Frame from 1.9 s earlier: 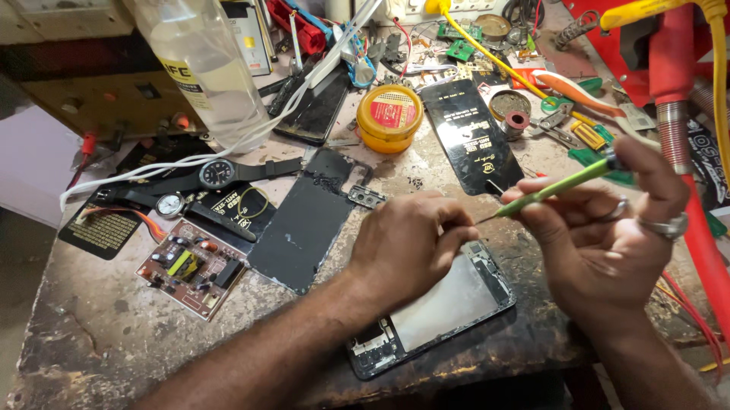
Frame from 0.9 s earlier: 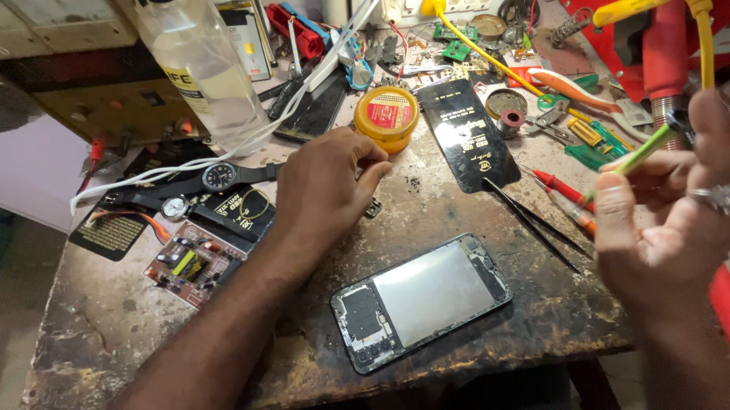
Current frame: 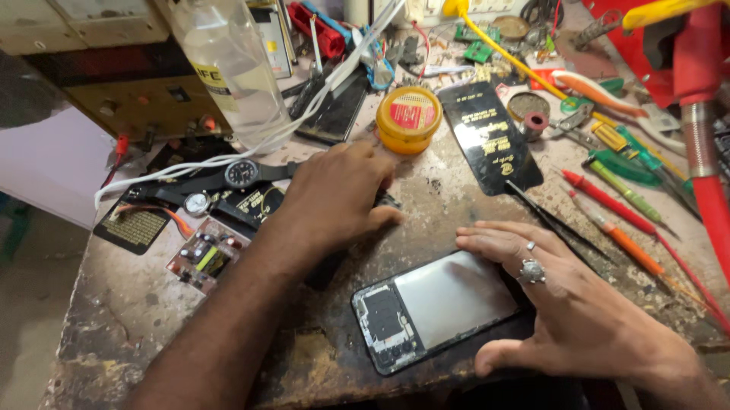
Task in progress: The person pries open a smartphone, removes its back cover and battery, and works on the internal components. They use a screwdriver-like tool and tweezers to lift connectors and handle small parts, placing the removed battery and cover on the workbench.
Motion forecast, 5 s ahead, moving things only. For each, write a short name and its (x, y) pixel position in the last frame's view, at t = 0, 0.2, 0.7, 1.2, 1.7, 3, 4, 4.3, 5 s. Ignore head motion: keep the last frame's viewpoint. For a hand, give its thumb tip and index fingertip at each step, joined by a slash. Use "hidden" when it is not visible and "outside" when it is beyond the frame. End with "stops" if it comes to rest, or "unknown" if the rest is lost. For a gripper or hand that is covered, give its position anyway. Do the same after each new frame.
smartphone with black screen and Vivo battery: (440, 305) (446, 303) (500, 194) (432, 178) (474, 197) (432, 166) (435, 180) (444, 187) (455, 204)
phone back frame with silver panel: (440, 305) (446, 303) (500, 194) (435, 178) hidden hidden hidden hidden hidden
small metal camera bracket: (388, 200) (375, 195) (360, 192) stops
left hand: (399, 223)/(374, 189) (389, 211)/(375, 170) (365, 102)/(433, 85) (488, 177)/(461, 137) (450, 187)/(509, 137) (468, 166)/(411, 107) (420, 136)/(416, 121) (428, 142)/(414, 123) (441, 153)/(438, 133)
right hand: (476, 361)/(468, 240) (485, 341)/(479, 216) (541, 257)/(536, 207) (488, 226)/(479, 198) (500, 229)/(496, 177) (498, 250)/(512, 239) (472, 234)/(488, 145) (476, 222)/(504, 133) (487, 140)/(473, 74)

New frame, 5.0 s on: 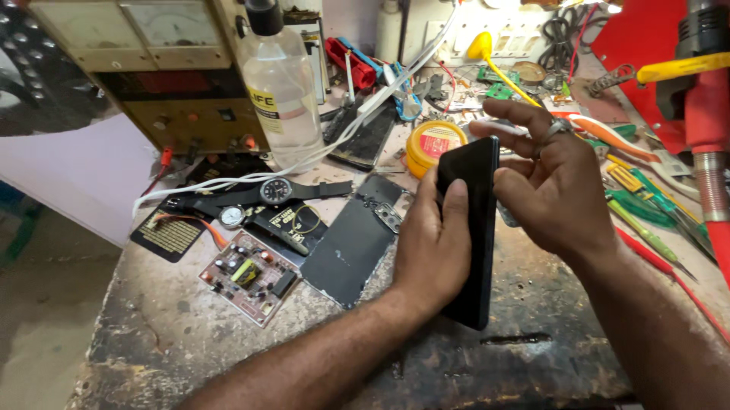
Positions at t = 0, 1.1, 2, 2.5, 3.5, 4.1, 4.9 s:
smartphone with black screen and Vivo battery: (474, 232) (488, 212) (504, 240) (509, 269) (436, 187) (445, 198) (465, 222)
left hand: (458, 183)/(454, 163) (535, 263)/(479, 143) (526, 302)/(498, 151) (524, 331)/(534, 190) (473, 168)/(429, 134) (428, 146)/(421, 129) (449, 164)/(453, 164)
right hand: (502, 173)/(491, 111) (578, 201)/(580, 196) (565, 197)/(539, 185) (587, 229)/(550, 223) (483, 285)/(523, 261) (470, 277)/(498, 194) (484, 172)/(506, 101)

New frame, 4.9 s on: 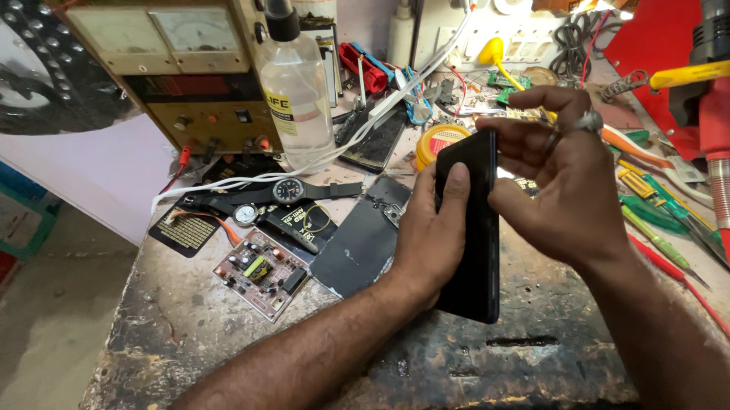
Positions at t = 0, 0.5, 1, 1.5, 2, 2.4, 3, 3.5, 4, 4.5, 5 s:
smartphone with black screen and Vivo battery: (473, 225) (474, 216) (489, 217) (513, 252) (469, 203) (430, 183) (452, 167) (437, 178) (428, 178) (435, 175) (450, 193)
phone back frame with silver panel: hidden hidden hidden hidden hidden hidden hidden (439, 178) (428, 178) (435, 175) (450, 193)
left hand: (459, 168)/(462, 168) (522, 220)/(465, 148) (525, 263)/(481, 133) (534, 312)/(497, 138) (504, 193)/(462, 116) (397, 133)/(411, 138) (491, 178)/(422, 135) (396, 136)/(470, 144) (377, 141)/(458, 145) (385, 131)/(455, 136) (396, 135)/(488, 159)
right hand: (494, 177)/(516, 106) (537, 145)/(515, 128) (581, 192)/(572, 189) (584, 210)/(543, 157) (545, 148)/(538, 112) (466, 281)/(497, 191) (506, 252)/(554, 171) (489, 247)/(492, 192) (469, 259)/(465, 207) (473, 231)/(459, 212) (510, 198)/(517, 178)

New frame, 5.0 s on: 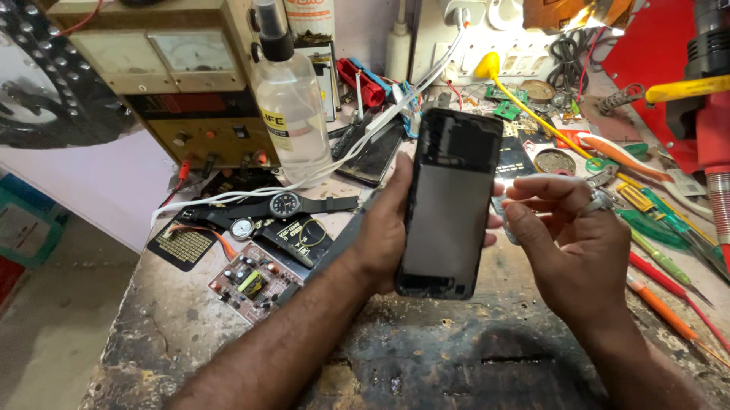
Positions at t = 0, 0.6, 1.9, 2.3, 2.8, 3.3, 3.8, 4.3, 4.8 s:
smartphone with black screen and Vivo battery: (449, 205) (457, 235) (477, 250) (471, 255) (469, 246) (466, 227) (485, 224) (509, 230) (447, 230)
phone back frame with silver panel: (449, 205) (457, 235) (477, 250) (471, 255) (469, 246) (466, 227) hidden hidden hidden
black metal tweezers: (610, 300) (610, 300) (617, 220) (604, 186) (602, 191) (593, 221) (594, 222) stops
left hand: (395, 148)/(487, 171) (427, 183)/(492, 207) (447, 197)/(516, 218) (450, 199)/(516, 219) (440, 192)/(509, 215) (469, 192)/(474, 163) (482, 279)/(497, 163) (490, 281)/(502, 172) (457, 195)/(415, 157)
right hand: (509, 210)/(517, 190) (665, 273)/(655, 264) (562, 220)/(597, 205) (564, 200)/(573, 180) (601, 219)/(599, 184) (617, 217)/(621, 212) (546, 222)/(525, 159) (592, 223)/(579, 205) (503, 301)/(502, 281)

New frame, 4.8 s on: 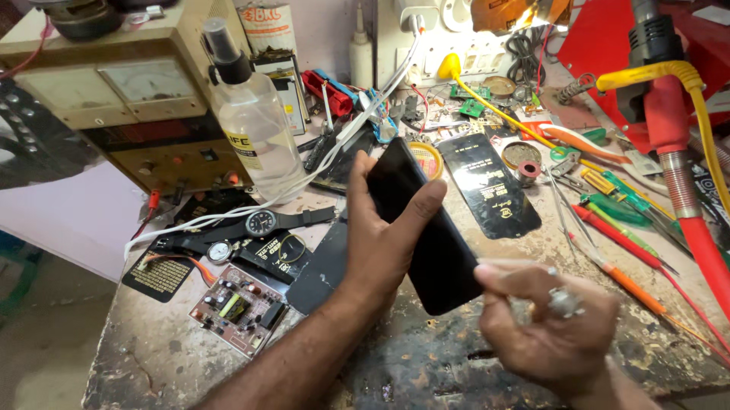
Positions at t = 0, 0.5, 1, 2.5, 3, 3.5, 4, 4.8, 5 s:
smartphone with black screen and Vivo battery: (429, 230) (416, 228) (426, 232) (416, 230) (406, 239) (403, 237) (409, 236) (404, 227) (380, 208)
phone back frame with silver panel: hidden hidden hidden (419, 230) (417, 235) (422, 229) (456, 197) (551, 186) (545, 233)
left hand: (434, 194)/(391, 160) (432, 202)/(369, 147) (447, 210)/(389, 151) (401, 183)/(385, 151) (336, 169)/(382, 136) (328, 167)/(380, 138) (332, 166)/(385, 142) (328, 151)/(382, 140) (350, 149)/(353, 124)
right hand: (490, 293)/(486, 274) (467, 307)/(466, 274) (474, 303)/(482, 253) (441, 296)/(442, 228) (433, 321)/(463, 226) (452, 315)/(460, 250) (480, 267)/(487, 243) (599, 233)/(625, 193) (602, 258)/(602, 217)

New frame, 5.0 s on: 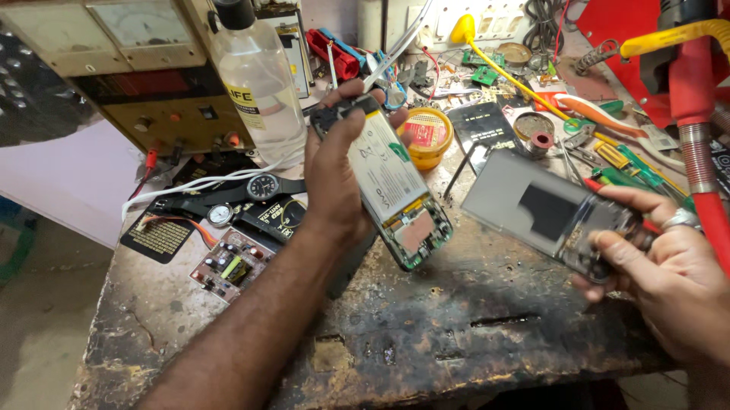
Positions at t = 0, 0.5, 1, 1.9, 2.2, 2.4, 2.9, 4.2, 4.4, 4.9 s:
smartphone with black screen and Vivo battery: (383, 180) (362, 159) (354, 152) (351, 148) (361, 150) (355, 145) (355, 144) (351, 149) (351, 147) (356, 143)
phone back frame with silver panel: (547, 211) (484, 259) (478, 268) (472, 264) stops
left hand: (354, 117)/(358, 92) (325, 108)/(322, 66) (315, 103)/(312, 59) (308, 96)/(304, 51) (318, 98)/(314, 55) (309, 93)/(305, 49) (308, 93)/(302, 50) (308, 98)/(301, 59) (310, 98)/(303, 59) (316, 94)/(306, 54)
right hand: (602, 238)/(606, 197) (553, 249)/(538, 208) (544, 249)/(534, 208) (461, 206)/(466, 190) (459, 191)/(459, 182) (456, 183)/(451, 174) (462, 184)/(456, 171) (456, 205)/(440, 209) (460, 201)/(449, 208) (470, 252)/(460, 242)

